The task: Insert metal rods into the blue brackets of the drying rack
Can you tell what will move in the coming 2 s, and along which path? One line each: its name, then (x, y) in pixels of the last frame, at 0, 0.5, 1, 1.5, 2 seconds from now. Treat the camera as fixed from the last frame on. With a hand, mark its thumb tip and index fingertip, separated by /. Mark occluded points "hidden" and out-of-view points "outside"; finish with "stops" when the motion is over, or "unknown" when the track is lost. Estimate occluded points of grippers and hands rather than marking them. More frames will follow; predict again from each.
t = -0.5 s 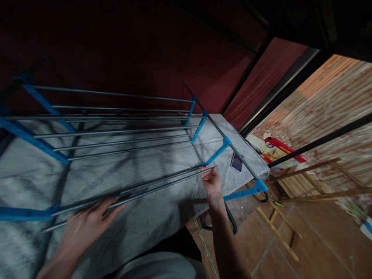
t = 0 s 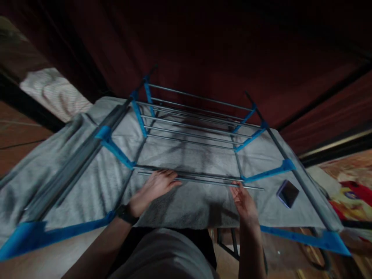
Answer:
gray metal rod: (201, 181) (206, 182) (206, 181) (180, 177) (186, 177)
left hand: (179, 182)/(175, 181) (178, 181)/(172, 180) (177, 180)/(173, 179) (173, 180)/(176, 177) (168, 180)/(172, 178)
right hand: (241, 184)/(239, 184) (243, 185)/(241, 185) (243, 185)/(241, 186) (231, 177)/(230, 177) (241, 175)/(241, 174)

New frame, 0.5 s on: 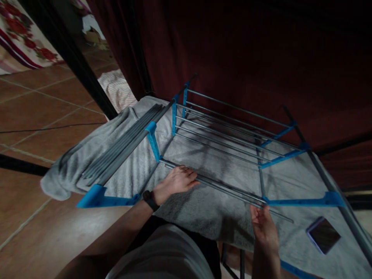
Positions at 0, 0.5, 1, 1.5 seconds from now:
gray metal rod: (224, 191) (224, 190) (200, 180) (206, 180)
left hand: (198, 183)/(192, 180) (197, 181)/(193, 179) (193, 180)/(195, 178) (188, 180)/(191, 179)
right hand: (265, 206)/(262, 206) (265, 206)/(262, 206) (253, 193)/(251, 194) (265, 194)/(265, 193)

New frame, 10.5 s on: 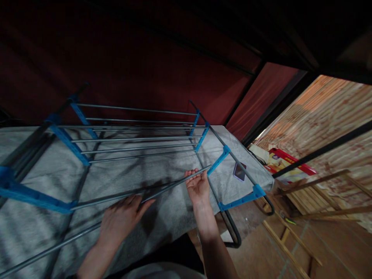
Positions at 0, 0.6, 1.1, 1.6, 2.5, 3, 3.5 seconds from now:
gray metal rod: (131, 208) (122, 214) (131, 209) (135, 209) (131, 204) (142, 203) (165, 197)
left hand: (151, 201)/(141, 206) (152, 202)/(146, 207) (126, 214)/(125, 213) (128, 215)/(131, 211) unknown
right hand: (205, 168)/(198, 172) (202, 172)/(201, 179) (209, 173)/(210, 175) (210, 171)/(210, 176) (201, 172)/(203, 173) (210, 174)/(208, 175) (218, 177)/(216, 180)

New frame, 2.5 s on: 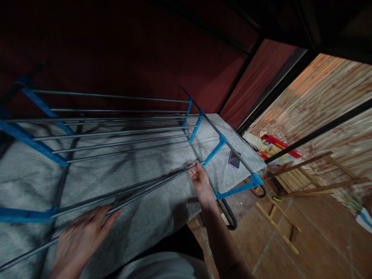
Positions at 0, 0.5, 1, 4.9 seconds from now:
gray metal rod: (122, 205) (134, 202) (160, 192) (144, 193)
right hand: (196, 164)/(198, 165) (205, 165)/(203, 167) (213, 168)/(212, 171) (211, 162)/(207, 166)

